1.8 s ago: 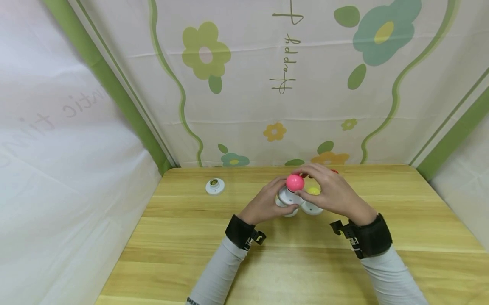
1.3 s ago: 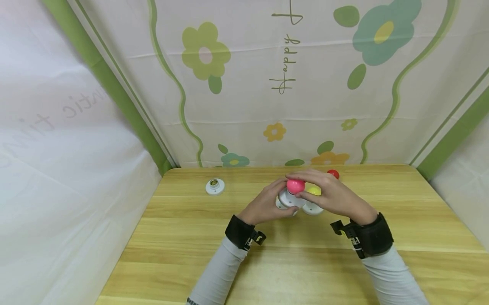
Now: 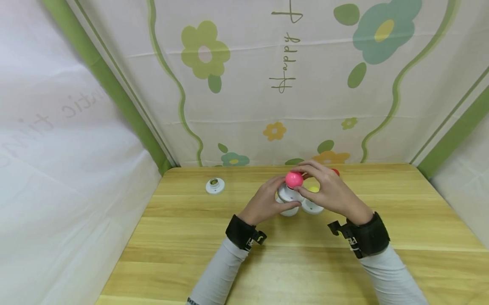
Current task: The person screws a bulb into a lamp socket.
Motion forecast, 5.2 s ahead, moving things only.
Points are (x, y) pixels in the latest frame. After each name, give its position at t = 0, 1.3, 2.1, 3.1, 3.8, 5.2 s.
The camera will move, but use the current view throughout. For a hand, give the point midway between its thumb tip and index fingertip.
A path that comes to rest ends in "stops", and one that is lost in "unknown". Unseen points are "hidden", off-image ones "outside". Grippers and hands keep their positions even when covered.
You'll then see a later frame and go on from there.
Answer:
pink light bulb: (294, 180) (275, 180) (262, 189) (263, 195) stops
white lamp socket: (289, 194) (273, 193) (265, 199) (266, 206) stops
left hand: (299, 193) (277, 183) (265, 191) (265, 197) (266, 194) (223, 179)
right hand: (295, 183) (297, 183) (303, 180) (303, 181) (308, 178) (338, 171)

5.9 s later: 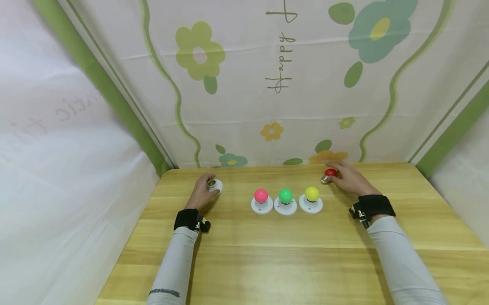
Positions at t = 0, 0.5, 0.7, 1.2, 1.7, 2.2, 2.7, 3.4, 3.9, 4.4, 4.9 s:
white lamp socket: (215, 186) (215, 186) (216, 187) (218, 187) (223, 183) (231, 180) (242, 177) (263, 179) (275, 183) (281, 186) (280, 186)
red light bulb: (330, 175) (333, 175) (333, 175) (334, 174) (331, 174) (325, 170) (318, 165) (303, 165) (293, 166) (287, 169) (286, 172)
left hand: (216, 184) (214, 186) (214, 185) (218, 185) (223, 180) (233, 178) (245, 174) (269, 176) (283, 179) (290, 182) (290, 180)
right hand: (330, 171) (331, 173) (333, 174) (334, 172) (331, 173) (325, 170) (317, 166) (302, 166) (295, 168) (290, 171) (288, 174)

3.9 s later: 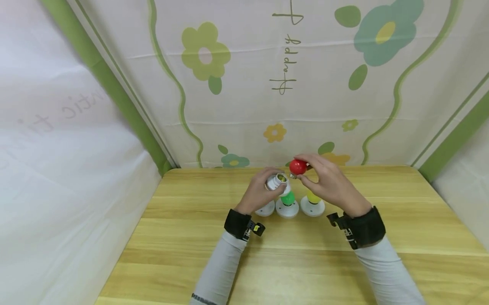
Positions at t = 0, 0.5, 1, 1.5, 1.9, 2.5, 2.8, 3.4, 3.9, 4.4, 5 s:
red light bulb: (298, 167) (292, 170) (291, 173) (290, 173) (291, 174) (291, 174) (290, 173) (290, 174) stops
left hand: (286, 180) (293, 183) (293, 181) (294, 181) (294, 182) (294, 181) (294, 181) (294, 184) stops
right hand: (298, 169) (293, 172) (292, 175) stops

